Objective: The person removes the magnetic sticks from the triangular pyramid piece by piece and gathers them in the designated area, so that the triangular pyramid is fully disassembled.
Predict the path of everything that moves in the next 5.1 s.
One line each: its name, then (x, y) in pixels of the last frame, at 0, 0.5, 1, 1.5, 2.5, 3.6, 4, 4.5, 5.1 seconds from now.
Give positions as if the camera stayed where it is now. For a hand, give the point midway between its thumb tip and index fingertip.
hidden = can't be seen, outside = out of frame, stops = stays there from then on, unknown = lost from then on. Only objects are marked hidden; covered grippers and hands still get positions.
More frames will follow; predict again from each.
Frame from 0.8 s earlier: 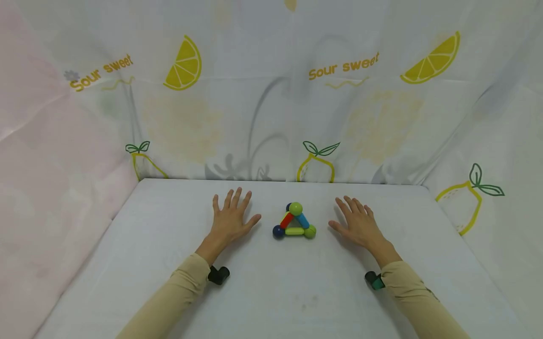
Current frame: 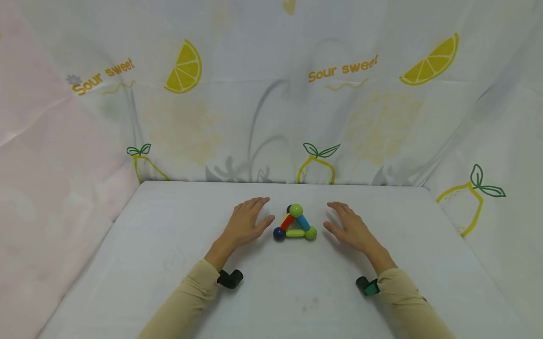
green magnetic ball: (296, 210) (296, 210) (296, 210) (296, 210) (290, 208) (266, 210) (263, 213) (265, 222) (266, 222)
red magnetic stick: (288, 222) (288, 222) (288, 220) (288, 219) (284, 221) (277, 222) (274, 223) (279, 230) (278, 231)
left hand: (266, 209) (279, 212) (291, 211) (295, 211) (288, 207) (263, 209) (259, 213) (261, 222) (262, 223)
right hand: (321, 214) (311, 218) (295, 219) (293, 217) (303, 211) (326, 210) (329, 216) (333, 223) (331, 217)

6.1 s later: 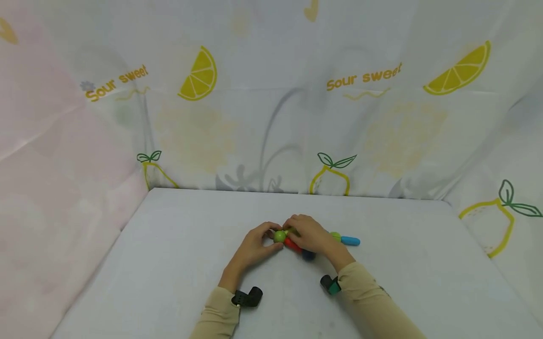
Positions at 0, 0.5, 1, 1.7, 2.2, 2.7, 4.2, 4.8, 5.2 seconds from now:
magnetic stick-and-ball pyramid assembly: (312, 240) (312, 240) (316, 241) (318, 243) (323, 240) stops
green magnetic ball: (279, 236) (278, 237) (278, 240) (281, 241) (281, 241) (281, 242) (282, 237) (279, 228) (284, 220)
lime green magnetic stick: (288, 232) (288, 232) (291, 230) (299, 230) stops
left hand: (277, 238) (276, 239) (277, 242) (279, 242) (280, 243) (280, 243) (280, 237) (276, 229) (281, 220)
right hand: (281, 233) (279, 234) (282, 231) (290, 234) (285, 244) (284, 247) (284, 250) stops

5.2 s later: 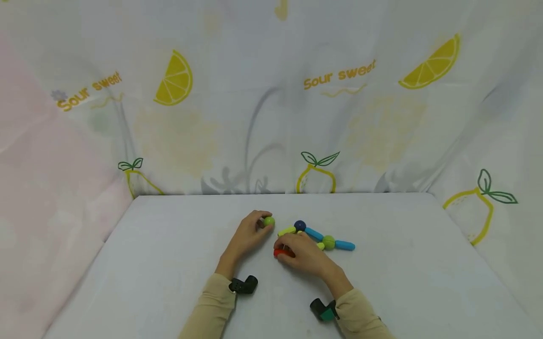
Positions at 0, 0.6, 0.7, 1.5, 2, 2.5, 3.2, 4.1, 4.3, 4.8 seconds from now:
green magnetic ball: (269, 221) (272, 210) stops
left hand: (268, 221) (271, 210) (270, 208) (268, 207) (260, 212) (270, 230) (287, 255) stops
right hand: (272, 254) (271, 254) (271, 253) (271, 254) (277, 248) (287, 246) (294, 255) (292, 257) unknown

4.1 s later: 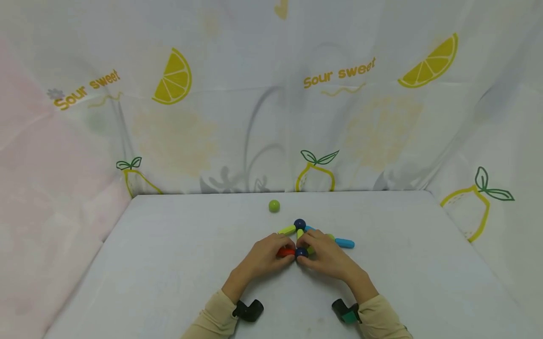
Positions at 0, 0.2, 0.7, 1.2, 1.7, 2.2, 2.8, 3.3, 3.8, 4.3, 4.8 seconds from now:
red magnetic stick: (286, 252) (286, 252) (285, 252) (277, 249) (267, 243) (254, 235) (243, 226) stops
left hand: (290, 255) (290, 255) (288, 255) (280, 252) (270, 246) (257, 238) (245, 228) (244, 229) (243, 228) (243, 223) (274, 226)

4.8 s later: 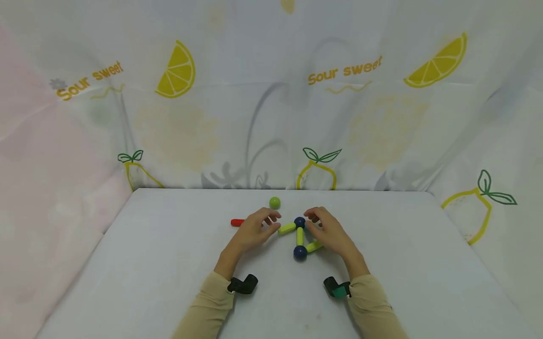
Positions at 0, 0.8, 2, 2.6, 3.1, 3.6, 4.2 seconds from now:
lime green magnetic stick: (287, 228) (286, 228) (285, 228) (286, 229) (282, 228) (264, 220) (246, 218)
left hand: (274, 223) (289, 226) (288, 228) (288, 230) (285, 230) (266, 222) (247, 220)

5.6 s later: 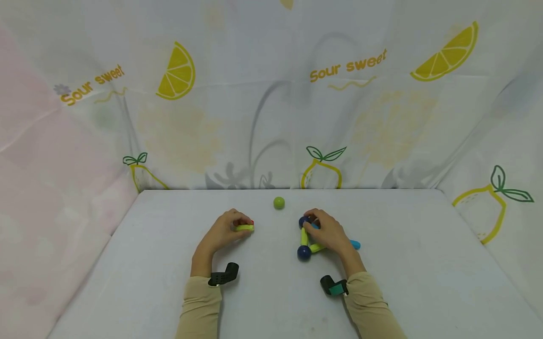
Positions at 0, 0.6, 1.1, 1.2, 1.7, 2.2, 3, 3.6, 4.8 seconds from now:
left hand: (246, 230) (244, 229) (242, 228) (242, 228) (243, 227) (263, 220) (299, 224) stops
right hand: (299, 221) (299, 221) (300, 222) (300, 222) (306, 227) stops

